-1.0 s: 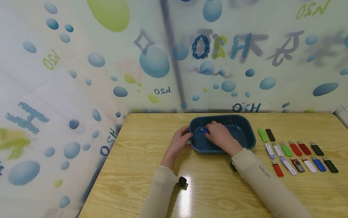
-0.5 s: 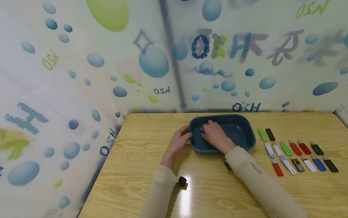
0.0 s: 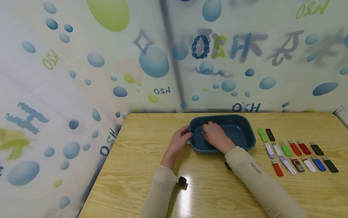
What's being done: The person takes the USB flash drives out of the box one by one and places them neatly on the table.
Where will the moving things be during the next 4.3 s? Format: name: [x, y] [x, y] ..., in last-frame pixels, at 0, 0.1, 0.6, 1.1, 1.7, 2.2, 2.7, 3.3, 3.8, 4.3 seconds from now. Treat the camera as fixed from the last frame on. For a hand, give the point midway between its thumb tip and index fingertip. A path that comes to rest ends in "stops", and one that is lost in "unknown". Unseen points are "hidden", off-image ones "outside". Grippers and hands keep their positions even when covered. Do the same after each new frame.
blue USB flash drive: [204, 133] [204, 133] [204, 132] [207, 130] [214, 128] [223, 125] [241, 120] [265, 119] [274, 121] [281, 128]
right hand: [201, 133] [201, 133] [202, 133] [204, 131] [209, 130] [217, 128] [236, 122] [260, 121] [270, 123] [278, 127]

